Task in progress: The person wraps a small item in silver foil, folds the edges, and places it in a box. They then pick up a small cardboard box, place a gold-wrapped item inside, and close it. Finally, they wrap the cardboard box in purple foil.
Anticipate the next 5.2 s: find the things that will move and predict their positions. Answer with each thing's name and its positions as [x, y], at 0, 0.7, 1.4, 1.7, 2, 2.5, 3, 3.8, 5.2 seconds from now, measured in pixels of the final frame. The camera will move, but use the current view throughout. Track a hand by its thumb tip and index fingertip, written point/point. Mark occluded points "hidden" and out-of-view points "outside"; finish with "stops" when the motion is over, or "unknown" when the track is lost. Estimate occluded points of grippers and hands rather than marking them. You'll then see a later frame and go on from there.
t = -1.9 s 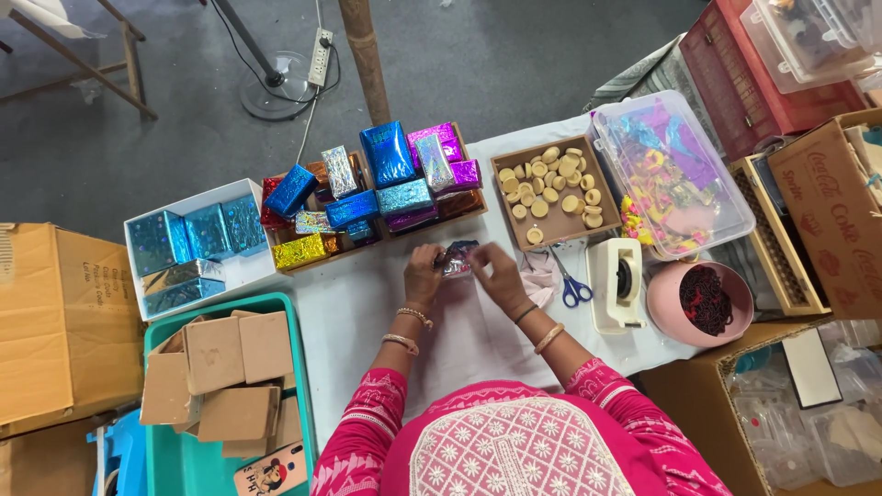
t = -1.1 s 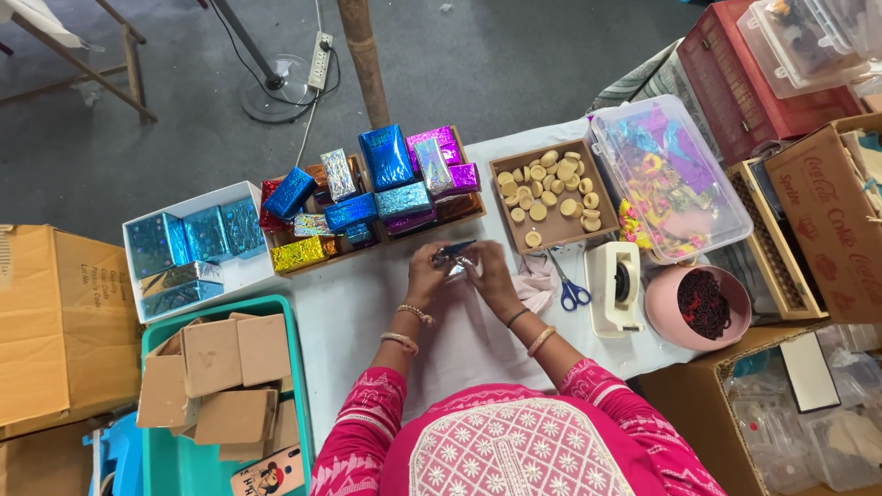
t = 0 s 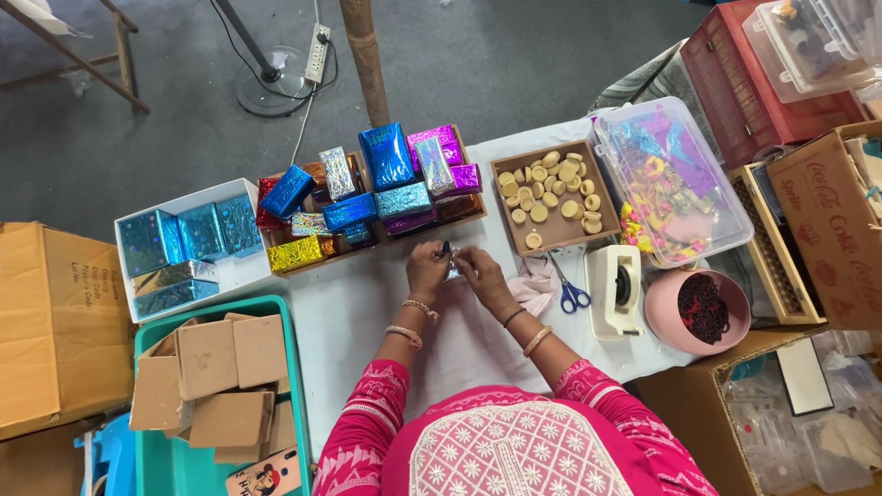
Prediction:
left hand: [449, 248]/[444, 250] [443, 274]/[426, 271] [451, 274]/[452, 262] [450, 280]/[453, 259] [448, 281]/[454, 261] [446, 281]/[454, 262] [443, 265]/[441, 256] [441, 258]/[445, 253] [453, 278]/[453, 271]
right hand: [459, 263]/[460, 254] [455, 267]/[451, 257] [457, 268]/[455, 251] [466, 255]/[462, 242] [452, 246]/[445, 238] [467, 247]/[463, 237] [456, 256]/[455, 236] [456, 253]/[452, 249] [463, 278]/[463, 266]

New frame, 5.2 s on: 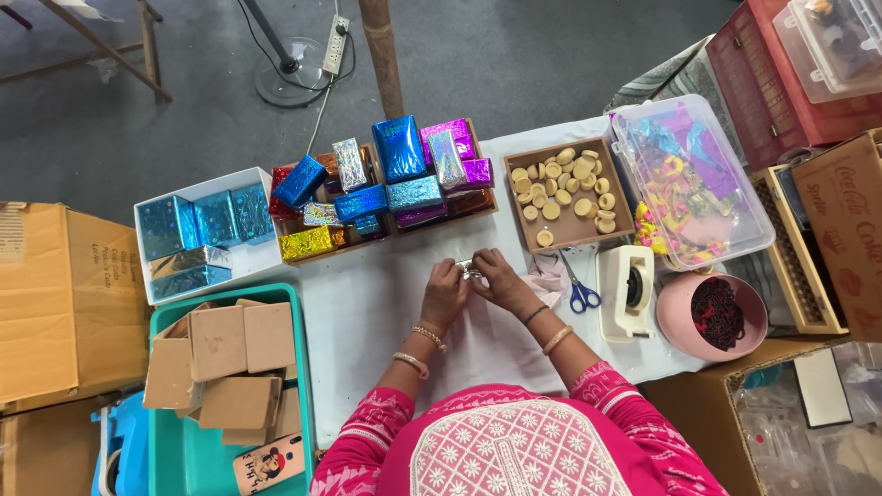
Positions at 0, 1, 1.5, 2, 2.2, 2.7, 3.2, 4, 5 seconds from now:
left hand: [463, 278]/[463, 270] [457, 292]/[465, 263] [455, 295]/[464, 265] [457, 293]/[469, 262] [454, 288]/[469, 261] [455, 290]/[470, 261] [454, 290]/[470, 261] [452, 299]/[464, 268] [455, 297]/[465, 268]
right hand: [473, 278]/[473, 265] [483, 277]/[472, 264] [546, 293]/[544, 279] [666, 323]/[664, 319] [659, 316]/[659, 314] [653, 324]/[657, 323] [652, 333]/[658, 329] [588, 351]/[591, 351] [468, 265]/[474, 258]

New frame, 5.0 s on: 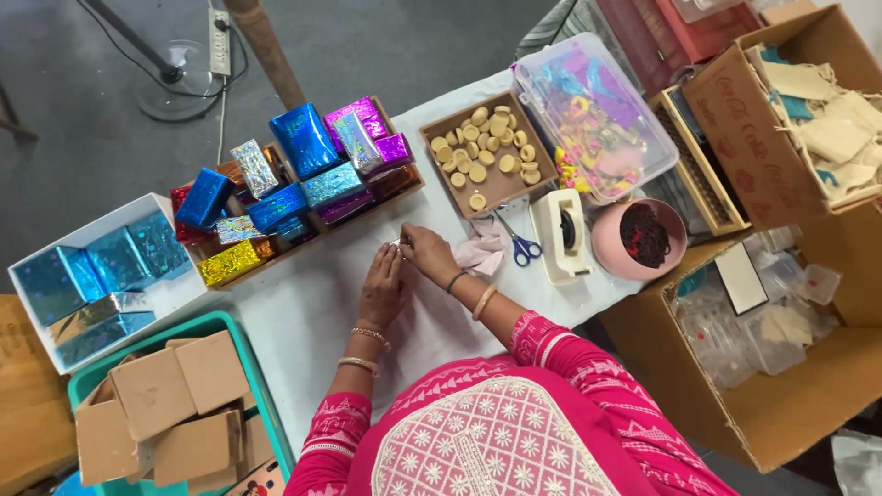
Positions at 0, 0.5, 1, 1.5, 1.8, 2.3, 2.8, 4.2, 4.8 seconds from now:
silver foil-wrapped box: [398, 248] [402, 246] [393, 252] [404, 266] [407, 283] [400, 304] [291, 320] [119, 247] [119, 247]
left hand: [397, 279]/[399, 249] [396, 280]/[399, 252] [396, 278]/[397, 253] [400, 282]/[400, 261] [424, 312]/[401, 292] [409, 311]/[410, 303] [312, 331]/[310, 317] [179, 242]/[162, 253] [290, 339]/[285, 330]
right hand: [401, 244]/[407, 236] [409, 250]/[417, 231] [402, 250]/[399, 239] [435, 244]/[434, 245] [447, 267]/[440, 267] [452, 287]/[443, 280] [450, 277]/[450, 265] [452, 272]/[453, 261] [451, 269]/[452, 257]

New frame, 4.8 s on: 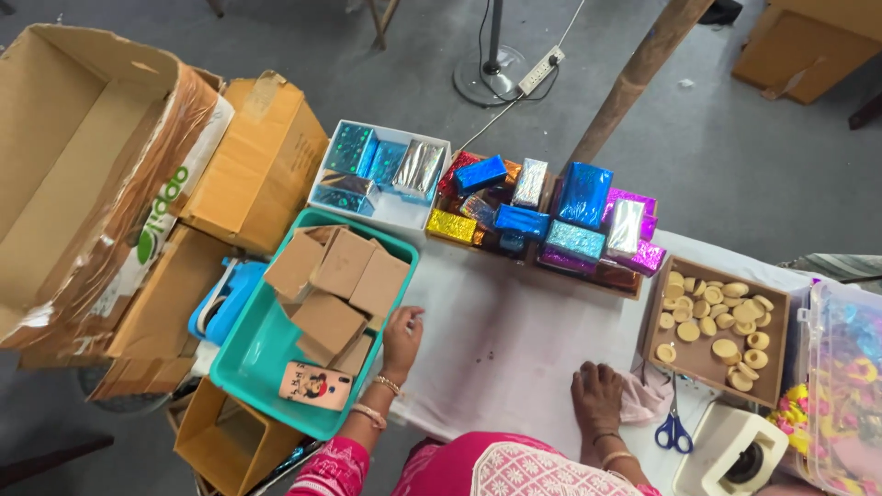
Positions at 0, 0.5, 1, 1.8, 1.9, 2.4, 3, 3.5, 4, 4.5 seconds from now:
small brown hinged box: [343, 263] [350, 263] [367, 277] [528, 390] [529, 393] [527, 389] [525, 387] stops
pale pink cloth: [642, 397] [642, 397] [642, 397] [642, 397] [642, 397] [617, 394] [527, 352] [533, 375] [525, 377] [537, 359]
left hand: [420, 319]/[422, 310] [356, 273]/[322, 255] [369, 285]/[342, 278] [524, 416]/[507, 362] [518, 415]/[507, 366] [493, 388]/[502, 371] [502, 379]/[505, 363] [505, 375]/[509, 355] [504, 379]/[507, 355] [508, 382]/[509, 356]
right hand: [575, 376]/[583, 366] [579, 413]/[587, 392] [580, 427]/[588, 410] [530, 383]/[536, 353] [532, 384]/[537, 356] [567, 376]/[566, 368] [521, 357]/[530, 336] [533, 388]/[531, 360] [521, 399]/[520, 393] [541, 365]/[535, 349]

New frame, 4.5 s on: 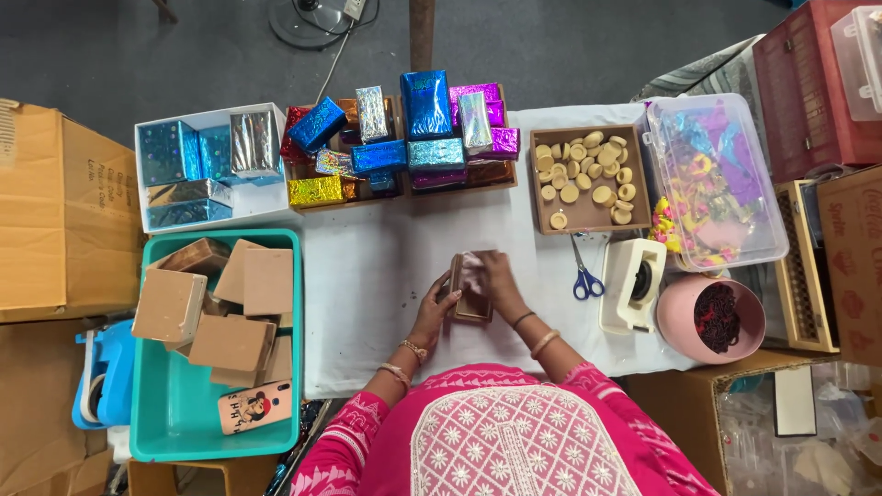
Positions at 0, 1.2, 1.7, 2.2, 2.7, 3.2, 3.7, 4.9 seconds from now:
small brown hinged box: [470, 289] [477, 291] [467, 299] [477, 293] [482, 273] [493, 264] [497, 252] [497, 252]
pale pink cloth: [473, 263] [512, 273] [480, 258] [498, 263] [498, 303] [554, 280] [602, 257] [599, 258]
clear plastic container lid: [715, 180] [715, 180] [715, 180] [715, 180] [715, 180] [715, 180] [715, 180] [742, 184]
left hand: [459, 295]/[453, 271] [482, 303]/[449, 266] [486, 313]/[445, 263] [457, 293]/[432, 267] [455, 268]/[442, 254] [471, 267]/[458, 245] [460, 302]/[449, 281] [573, 267]/[576, 262]
right hand: [486, 267]/[476, 255] [516, 286]/[507, 270] [465, 294]/[459, 286] [500, 274]/[493, 269] [485, 328]/[488, 304] [554, 308]/[551, 288] [610, 283]/[612, 259] [709, 270]/[728, 250]

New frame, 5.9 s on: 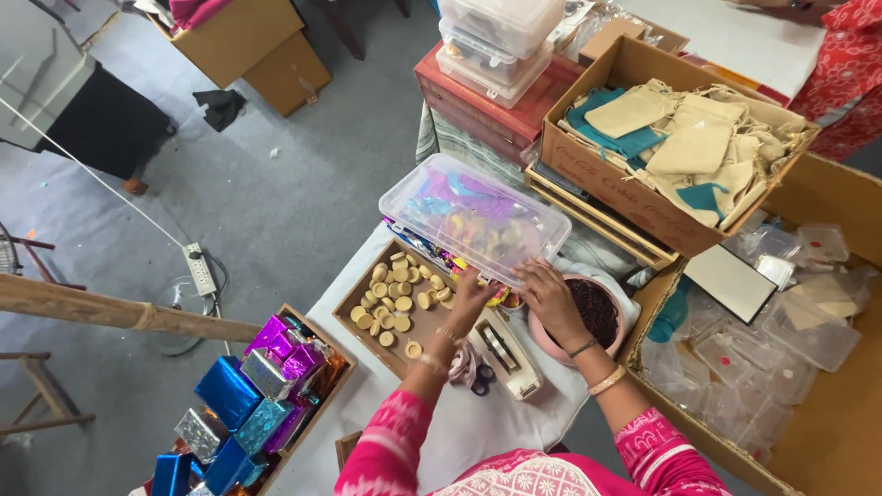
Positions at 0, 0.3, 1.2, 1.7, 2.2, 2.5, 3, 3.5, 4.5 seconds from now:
shiny gold pouch: hidden [475, 299] [424, 407] [415, 421] [400, 417] [416, 416] [432, 431] [431, 418] [415, 441]
left hand: [496, 287]/[492, 264] [447, 316]/[446, 306] [386, 414]/[394, 398] [405, 428]/[405, 430] [402, 423]/[403, 424] [401, 422]/[401, 424] [391, 453]/[384, 434] [403, 427]/[411, 427] [398, 459]/[403, 421]
right hand: [516, 292]/[511, 269] [513, 297]/[508, 276] [437, 405]/[424, 397] [429, 407]/[412, 399] [401, 441]/[389, 435] [429, 432]/[425, 429] [430, 428]/[416, 429] [428, 413]/[421, 413] [428, 430]/[424, 424]

